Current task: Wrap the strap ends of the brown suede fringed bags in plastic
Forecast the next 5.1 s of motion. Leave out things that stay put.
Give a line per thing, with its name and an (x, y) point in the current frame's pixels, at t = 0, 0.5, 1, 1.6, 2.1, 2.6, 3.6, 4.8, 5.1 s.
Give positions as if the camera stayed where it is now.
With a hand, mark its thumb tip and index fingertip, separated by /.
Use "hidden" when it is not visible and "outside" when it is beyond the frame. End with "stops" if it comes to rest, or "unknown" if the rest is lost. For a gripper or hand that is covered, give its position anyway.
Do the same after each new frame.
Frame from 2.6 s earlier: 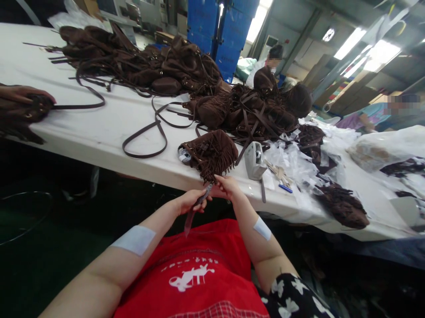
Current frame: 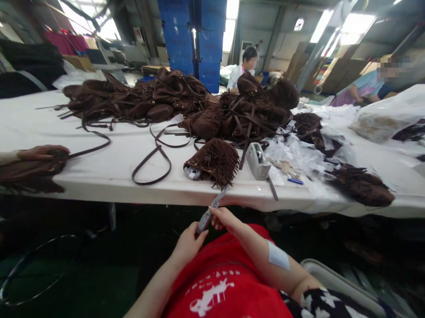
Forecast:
plastic-wrapped brown bag strap with buckle: (207, 217) (201, 222) (207, 216) (219, 210) (222, 207) (224, 201) (215, 196) (209, 194) (211, 196)
left hand: (207, 232)/(205, 231) (203, 235)/(201, 219) (205, 213)/(206, 218) (217, 211)/(213, 217) (221, 205)/(222, 208) (223, 209)/(224, 211) (213, 206)/(216, 200) (208, 200)/(207, 195) (210, 201)/(208, 197)
right hand: (208, 207)/(208, 219) (206, 228)/(203, 220) (208, 224)/(206, 220) (218, 229)/(209, 219) (219, 216)/(221, 208) (230, 206)/(225, 199) (213, 201)/(218, 207) (213, 197)/(212, 202) (215, 195)/(215, 196)

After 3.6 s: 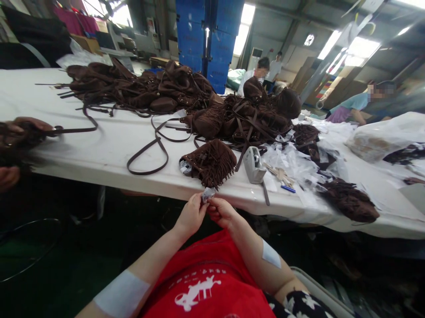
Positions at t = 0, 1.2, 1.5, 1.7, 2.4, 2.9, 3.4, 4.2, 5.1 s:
plastic-wrapped brown bag strap with buckle: (208, 194) (202, 192) (204, 193) (204, 193) (192, 189) (191, 194) (200, 199) (209, 203) (213, 202)
left hand: (205, 204)/(208, 198) (201, 197)/(200, 192) (202, 198)/(201, 194) (202, 199)/(201, 192) (191, 190)/(191, 195) (190, 192)/(192, 198) (201, 198)/(201, 202) (210, 198)/(210, 203) (214, 201)/(210, 201)
right hand: (206, 199)/(209, 205) (206, 194)/(205, 200) (208, 193)/(208, 195) (204, 193)/(204, 199) (201, 195)/(204, 200) (199, 190)/(200, 199) (205, 191)/(207, 199) (208, 199)/(211, 206) (237, 201)/(236, 204)

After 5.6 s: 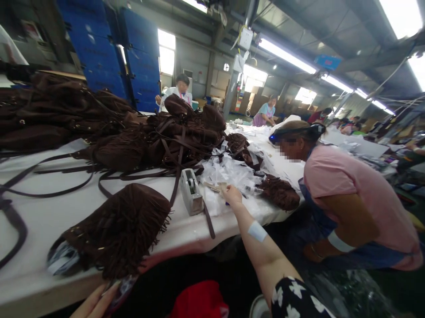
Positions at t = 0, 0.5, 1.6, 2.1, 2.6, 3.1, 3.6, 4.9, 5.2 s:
plastic-wrapped brown bag strap with buckle: (116, 295) (111, 298) (96, 309) (95, 310) (97, 308) (92, 313) stops
small tan and white paper strip: hidden hidden hidden hidden hidden hidden hidden (213, 210) (192, 230)
right hand: (223, 192)/(226, 191) (221, 192)/(221, 196) (223, 209)/(223, 212) stops

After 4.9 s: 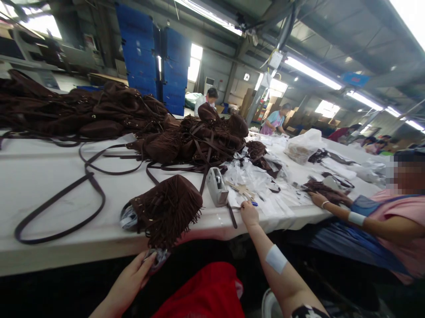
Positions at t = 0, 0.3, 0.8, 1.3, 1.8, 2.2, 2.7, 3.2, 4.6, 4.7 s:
plastic-wrapped brown bag strap with buckle: (159, 257) (160, 256) (157, 260) (157, 260) (157, 251) (155, 251) (158, 247) (166, 249) (170, 235) (171, 234)
small tan and white paper strip: (235, 205) (220, 217) (171, 256) (169, 256) hidden hidden hidden (170, 243) (159, 252) (161, 251)
left hand: (156, 253)/(158, 252) (158, 253)/(159, 255) (158, 257)/(160, 256) (157, 257)/(160, 260) (163, 249)/(163, 255) (164, 249)/(165, 251) (166, 246)/(167, 250) (167, 243)/(166, 252) (158, 255)/(165, 234) (160, 252)/(167, 239)

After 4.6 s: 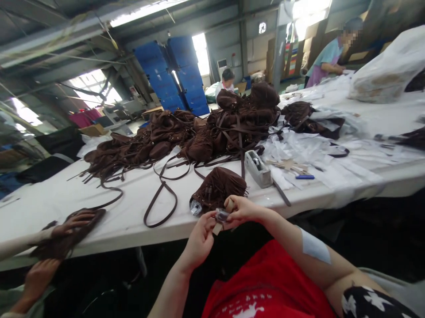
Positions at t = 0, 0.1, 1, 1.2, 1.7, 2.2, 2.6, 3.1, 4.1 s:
small tan and white paper strip: (217, 228) (218, 228) (223, 207) (222, 209) (221, 213) stops
left hand: (217, 230)/(218, 215) (218, 228)/(220, 218) (226, 210)/(218, 210) (224, 211)/(218, 210) (225, 216)/(222, 211) (227, 222)/(227, 215) (225, 220)/(228, 216) (226, 211)/(229, 209) (226, 211)/(223, 209)
right hand: (227, 223)/(226, 210) (228, 222)/(227, 210) (225, 217)/(222, 212) (224, 215)/(222, 212) (218, 214)/(225, 216) (223, 215)/(229, 217) (227, 215)/(221, 216) (233, 212)/(223, 211) (265, 165)/(265, 170)

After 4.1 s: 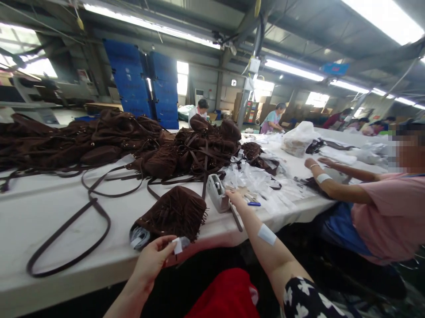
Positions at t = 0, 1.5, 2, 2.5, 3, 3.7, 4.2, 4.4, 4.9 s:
plastic-wrapped brown bag strap with buckle: (182, 243) (187, 243) (187, 243) (188, 245) (190, 247) (185, 262) (184, 267) stops
small tan and white paper strip: (177, 246) (185, 244) (184, 244) (187, 245) (190, 249) (185, 262) (183, 270) stops
left hand: (180, 240)/(177, 239) (187, 242)/(183, 239) (187, 241)/(182, 239) (187, 247)/(185, 243) (188, 255)/(187, 249) (179, 274)/(180, 265) (166, 273)/(166, 269) (171, 274)/(171, 275) (183, 259)/(185, 265)
right hand: (225, 190)/(225, 196) (188, 249)/(186, 255) (185, 252)/(182, 257) (185, 251)/(184, 254) (191, 259)/(189, 256) (187, 267)/(189, 269) (191, 276)/(189, 269) (196, 273)/(197, 267) (203, 263)/(203, 263)

